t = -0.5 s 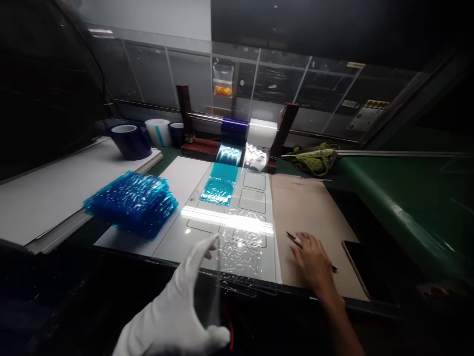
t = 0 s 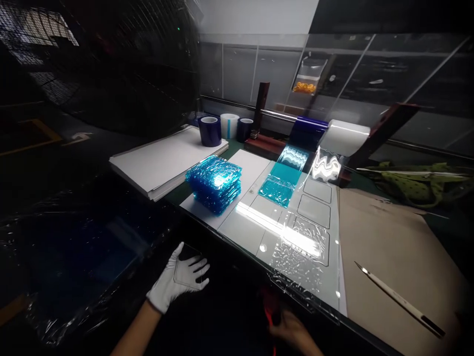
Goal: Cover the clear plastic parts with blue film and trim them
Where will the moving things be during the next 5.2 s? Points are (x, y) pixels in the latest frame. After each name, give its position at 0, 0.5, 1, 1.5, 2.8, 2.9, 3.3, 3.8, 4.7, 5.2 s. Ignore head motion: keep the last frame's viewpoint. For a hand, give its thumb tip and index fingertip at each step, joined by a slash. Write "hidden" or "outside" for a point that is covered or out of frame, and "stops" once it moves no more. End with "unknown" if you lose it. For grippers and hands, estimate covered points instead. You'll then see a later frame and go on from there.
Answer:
clear plastic panel: (190, 269) (186, 274) (193, 275) (189, 284) (280, 262) (282, 259) (291, 265) stops
clear plastic panel: (276, 191) (276, 191) (276, 191) (276, 191) (276, 191) (276, 191) (276, 191) (276, 191) (271, 204) (267, 212)
blue film strip on roll: (286, 172) (286, 172) (286, 172) (286, 172) (286, 172) (286, 172) (286, 172) (286, 172) (285, 178) (285, 182)
left hand: (188, 243)/(203, 254) (206, 287)/(198, 247) (203, 257)/(195, 252) (169, 261)/(210, 249) unknown
right hand: (272, 327)/(268, 320) (291, 336)/(271, 302) (291, 341)/(270, 306) (277, 328)/(268, 314) (273, 257)/(310, 230) (282, 253)/(316, 225) (331, 222)/(346, 191) (325, 219)/(337, 188) (334, 221)/(338, 204) (284, 217)/(277, 236)

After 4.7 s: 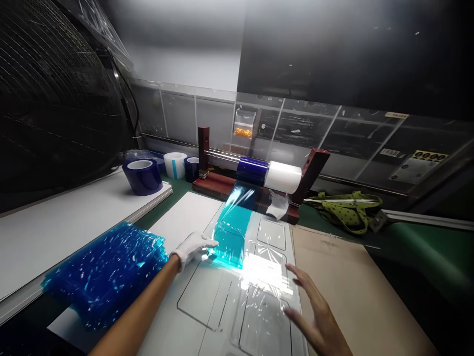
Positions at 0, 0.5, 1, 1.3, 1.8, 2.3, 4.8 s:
slim craft knife: outside outside outside outside outside (264, 348) (312, 321)
clear plastic panel: (214, 279) (205, 304) outside outside hidden hidden hidden
blue film strip on roll: (230, 235) (223, 253) (199, 297) (205, 288) (229, 241) stops
right hand: (287, 301)/(288, 267) (212, 341)/outside outside outside outside (244, 339)/(243, 348) (290, 307)/(288, 312)

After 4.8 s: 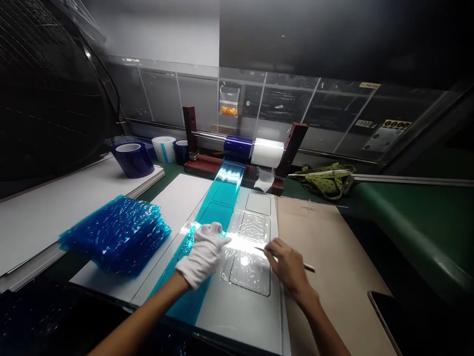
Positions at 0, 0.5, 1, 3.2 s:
slim craft knife: (285, 259) (266, 238) (312, 309) (244, 277)
clear plastic panel: (248, 269) (248, 269) (249, 269) (217, 212)
right hand: (268, 251)/(266, 255) (252, 236)/(253, 240) (291, 288)/(290, 292) (233, 268)/(229, 275)

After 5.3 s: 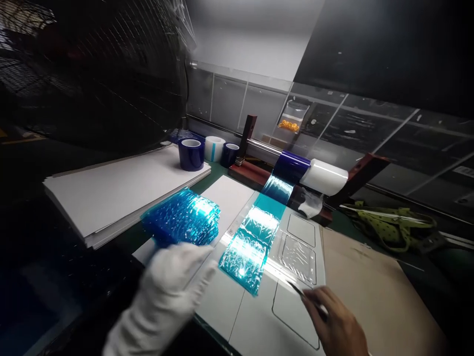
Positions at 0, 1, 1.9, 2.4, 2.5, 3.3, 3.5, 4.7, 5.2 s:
slim craft knife: hidden (311, 270) (295, 326) (337, 336) (340, 333) (352, 319) (344, 310) outside outside
clear plastic panel: (244, 261) (246, 260) (254, 308) (212, 252) (200, 211) hidden hidden hidden hidden
left hand: (211, 258)/(209, 239) (239, 243)/(238, 234) (239, 311)/(253, 280) (202, 231)/(194, 215) (182, 197)/(180, 191) (307, 294)/(306, 249) (308, 300)/(308, 254) unknown

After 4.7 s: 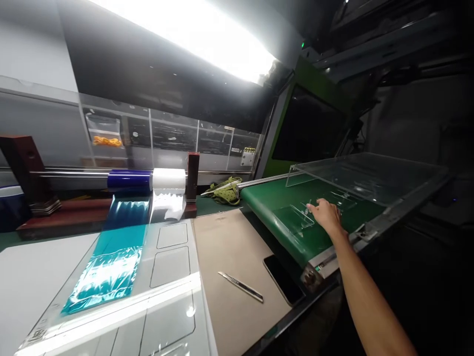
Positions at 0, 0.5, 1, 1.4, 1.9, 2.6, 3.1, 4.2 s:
clear plastic panel: (300, 216) (252, 188) hidden hidden hidden hidden outside outside
clear plastic panel with sprue: (330, 210) (307, 181) (258, 115) (247, 104) (202, 112) (132, 39) (172, 290) hidden
right hand: (307, 202)/(307, 198) (277, 171)/(270, 178) unknown

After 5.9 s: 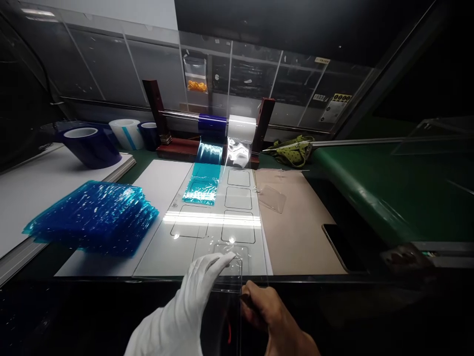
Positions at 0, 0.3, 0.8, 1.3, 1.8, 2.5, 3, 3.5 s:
slim craft knife: (246, 296) (249, 304) (281, 259) (299, 232) (299, 232) (299, 232) (299, 232) (292, 233)
clear plastic panel: (225, 307) (229, 310) (232, 293) (221, 280) (231, 250) (228, 256) (228, 256) hidden
clear plastic panel with sprue: (273, 199) (273, 199) (273, 199) (273, 199) (273, 199) (271, 197) (274, 191) (245, 258)
left hand: (212, 281)/(234, 254) (218, 279)/(241, 258) (231, 302)/(235, 243) (188, 247)/(240, 256) (192, 223)/(235, 226) (142, 244)/(186, 229) (226, 251)/(205, 213) (249, 275)/(239, 217)
right hand: outside/(238, 320) outside/(247, 336) (266, 339)/(282, 316) (256, 265)/(263, 224) (238, 257)/(238, 209) (254, 206)/(259, 188) (264, 180)/(261, 185) (291, 238)/(281, 229)

